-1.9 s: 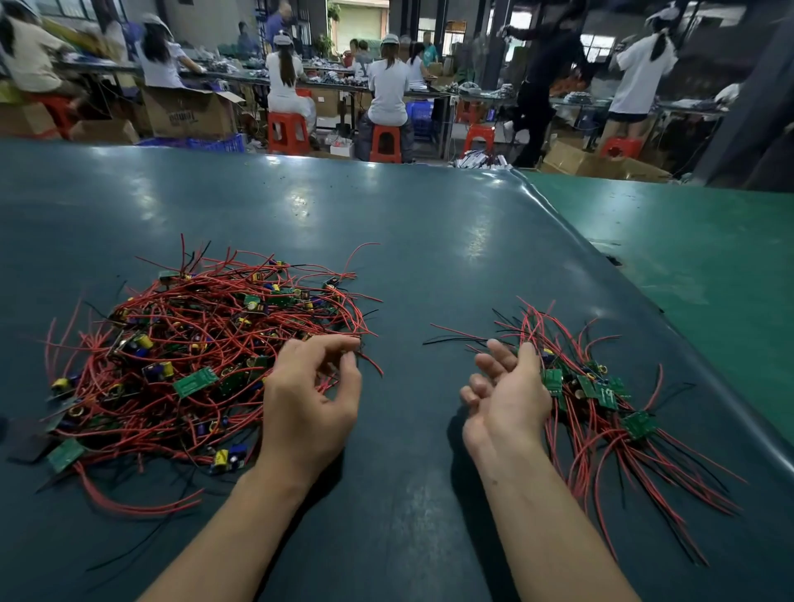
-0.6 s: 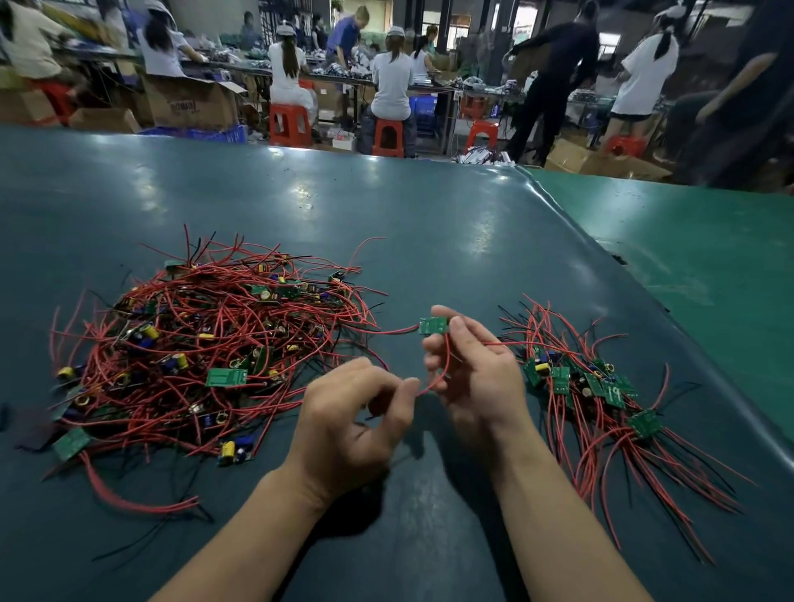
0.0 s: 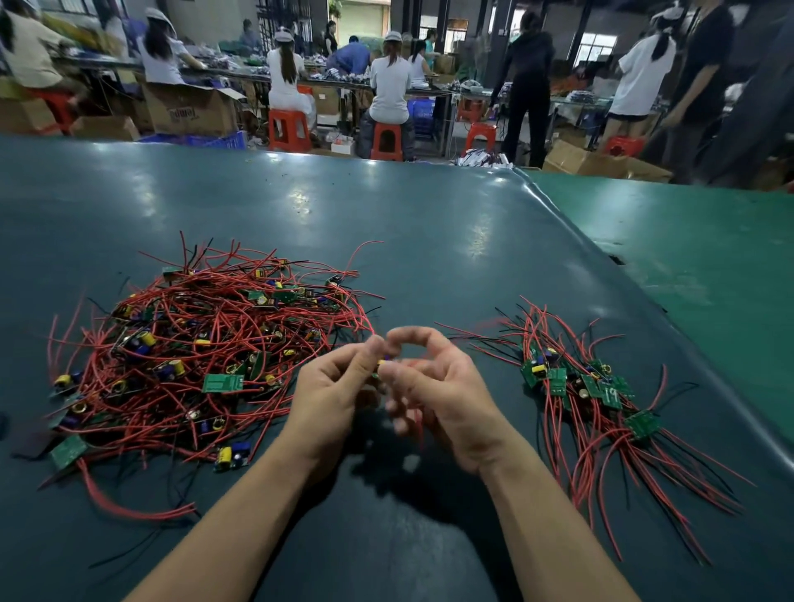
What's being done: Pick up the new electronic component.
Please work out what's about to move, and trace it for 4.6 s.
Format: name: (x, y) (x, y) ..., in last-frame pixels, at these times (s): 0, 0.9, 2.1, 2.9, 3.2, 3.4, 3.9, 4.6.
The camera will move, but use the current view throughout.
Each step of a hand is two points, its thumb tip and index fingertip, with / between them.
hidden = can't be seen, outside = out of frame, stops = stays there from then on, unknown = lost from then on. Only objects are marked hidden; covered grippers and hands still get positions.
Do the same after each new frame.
small green circuit board with red and black wires: (378, 370) (392, 397) (390, 423) (389, 418) (391, 420) (401, 415) (374, 345) (396, 362)
left hand: (382, 342)/(399, 351) (397, 374)/(401, 382) (410, 407)/(407, 413) (409, 404)/(405, 410) (412, 406)/(409, 412) (418, 400)/(435, 404) (364, 351)/(360, 333) (394, 345)/(390, 343)
right hand: (379, 374)/(383, 345) (399, 357)/(406, 355) (464, 326)/(456, 318) (437, 326)/(422, 328) (452, 319)/(431, 324) (459, 321)/(442, 317) (390, 364)/(379, 347) (414, 333)/(394, 341)

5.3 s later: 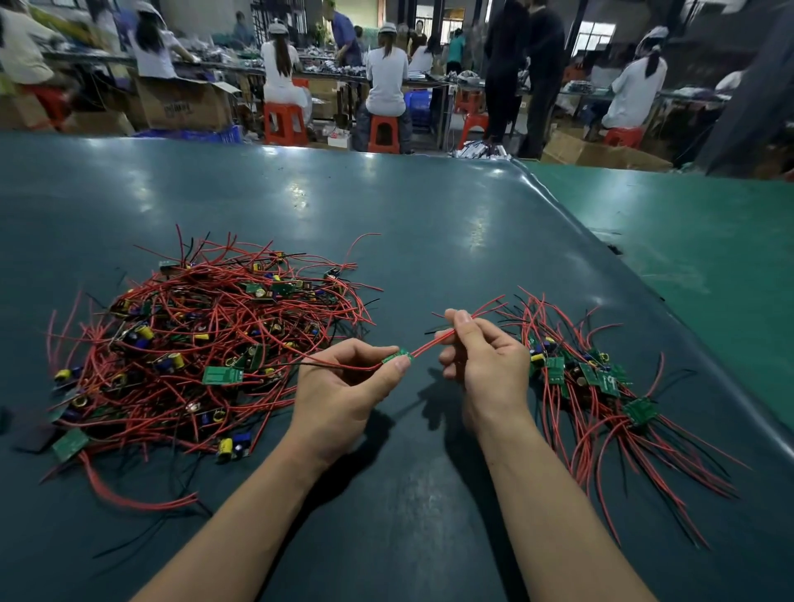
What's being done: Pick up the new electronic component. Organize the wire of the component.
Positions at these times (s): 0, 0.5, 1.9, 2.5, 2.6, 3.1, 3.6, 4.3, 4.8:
small green circuit board with red and black wires: (396, 357) (405, 364) (371, 343) (370, 336) (378, 335) (525, 345) (527, 353) (530, 366) (530, 366)
small green circuit board with red and black wires: (222, 375) (222, 375) (222, 375) (222, 375) (222, 375) (222, 375) (222, 375) (258, 345) (388, 352)
left hand: (407, 363)/(401, 359) (407, 370)/(402, 371) (354, 322)/(371, 357) (317, 317)/(365, 358) (308, 318)/(364, 340) (312, 318)/(346, 349) (318, 363)/(313, 346) (258, 324)/(242, 277) (397, 352)/(385, 321)
right hand: (455, 313)/(442, 319) (479, 311)/(470, 304) (363, 352)/(363, 331) (369, 334)/(377, 351) (375, 333)/(385, 349) (556, 323)/(517, 350) (474, 334)/(478, 336) (438, 338)/(428, 337) (391, 345)/(385, 335)

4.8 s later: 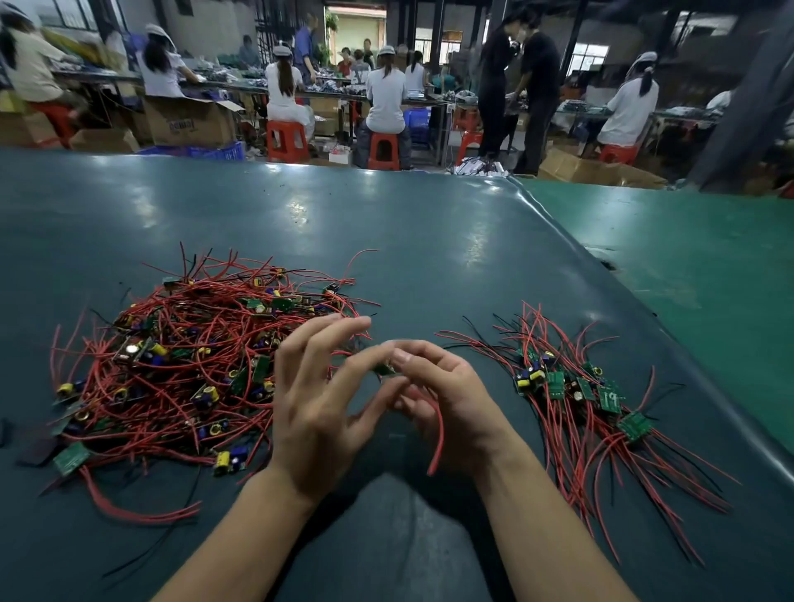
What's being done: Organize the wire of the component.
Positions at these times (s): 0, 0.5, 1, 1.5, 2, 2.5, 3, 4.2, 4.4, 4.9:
small green circuit board with red and black wires: (383, 367) (379, 359) (379, 343) (396, 375) (392, 373) (356, 340) (380, 391) (391, 434) (392, 439) (390, 447)
left hand: (393, 367)/(381, 337) (378, 358)/(379, 342) (372, 355)/(371, 347) (392, 368)/(389, 359) (403, 378)/(401, 373) (356, 349)/(344, 339) (383, 366)/(384, 357) (409, 399)/(407, 416) (414, 406)/(410, 422) (410, 410)/(408, 427)
right hand: (387, 360)/(381, 350) (404, 363)/(400, 337) (394, 352)/(382, 334) (407, 339)/(397, 356) (414, 345)/(399, 350) (475, 310)/(427, 349) (393, 360)/(383, 362) (424, 345)/(410, 338) (438, 351)/(422, 343) (445, 334)/(432, 337)

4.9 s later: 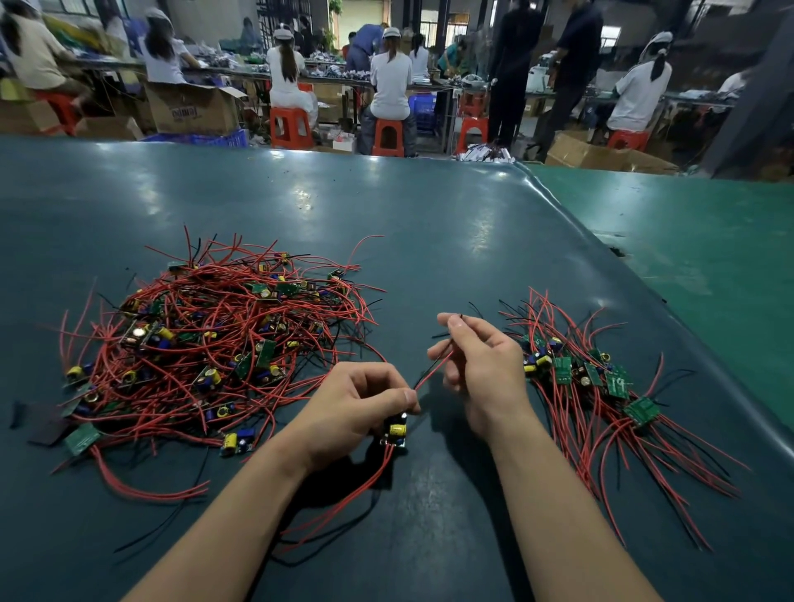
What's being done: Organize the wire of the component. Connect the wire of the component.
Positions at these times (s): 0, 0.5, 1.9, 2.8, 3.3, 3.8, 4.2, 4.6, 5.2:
small green circuit board with red and black wires: (396, 431) (396, 428) (363, 334) (394, 342) (396, 349) (398, 350) (360, 326) (343, 324) (365, 340)
left hand: (415, 394)/(413, 411) (417, 394)/(416, 409) (346, 320)/(345, 325) (399, 355)/(390, 349) (405, 360)/(398, 338) (405, 360)/(394, 350) (350, 325)/(351, 324) (335, 312)/(340, 328) (354, 317)/(364, 347)
right hand: (451, 319)/(438, 322) (452, 316)/(435, 319) (363, 360)/(363, 318) (486, 301)/(467, 316) (406, 318)/(386, 340) (492, 312)/(469, 320) (468, 302)/(421, 307) (389, 335)/(383, 320) (375, 340)/(383, 344)

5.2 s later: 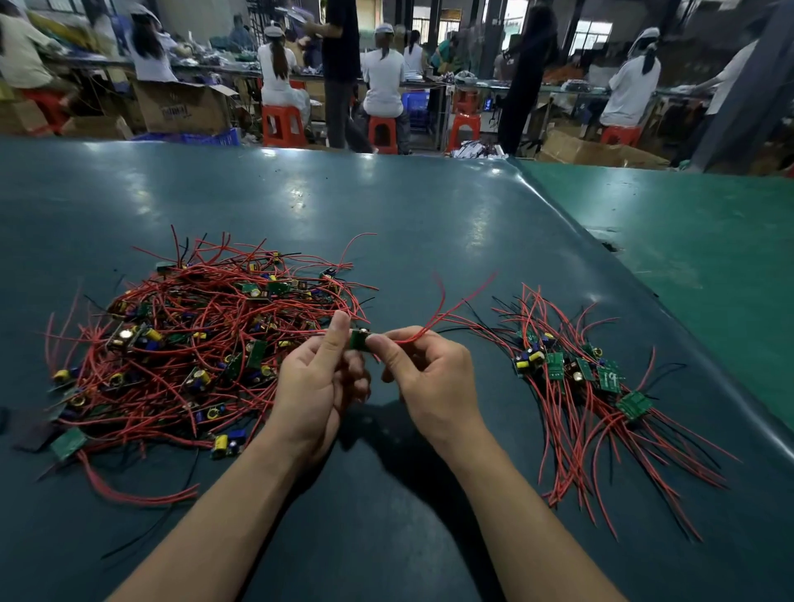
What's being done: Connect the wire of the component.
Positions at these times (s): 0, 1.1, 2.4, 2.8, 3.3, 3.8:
small circuit board with yellow and blue parts and wires: (228, 443) (228, 443) (265, 438) (269, 436) (321, 406) (364, 380)
left hand: (345, 316)/(356, 345) (329, 364)/(305, 346) (362, 359)/(368, 338) (377, 360)/(379, 331) (358, 351)/(367, 334) (364, 342)/(363, 340)
right hand: (367, 338)/(376, 342) (476, 314)/(463, 335) (368, 338)/(362, 345) (375, 334)/(378, 351) (424, 313)/(419, 331) (403, 320)/(402, 319)

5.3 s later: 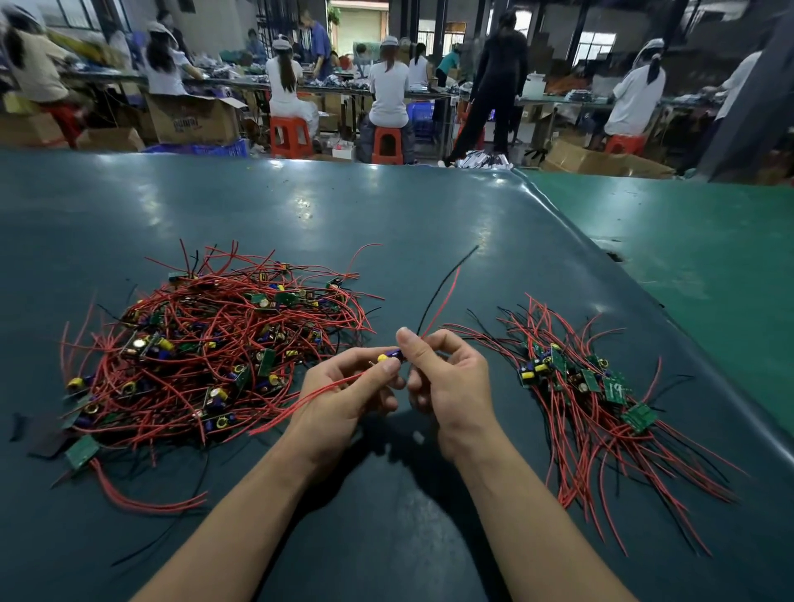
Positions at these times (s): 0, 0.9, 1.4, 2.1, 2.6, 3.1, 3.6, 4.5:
small circuit board with yellow and blue parts and wires: (390, 359) (404, 364) (366, 343) (367, 410) (390, 386) (375, 396) (372, 410) (506, 307)
left hand: (396, 367)/(403, 356) (412, 376)/(412, 355) (368, 354)/(371, 358) (379, 340)/(386, 390) (399, 366)/(408, 378) (393, 370)/(390, 384) (402, 399)/(389, 405) (354, 335)/(374, 346)
right hand: (400, 332)/(422, 353) (488, 318)/(493, 344) (552, 312)/(550, 336) (391, 346)/(381, 359) (408, 333)/(403, 353) (399, 336)/(394, 351) (465, 314)/(445, 333) (513, 299)/(492, 325)

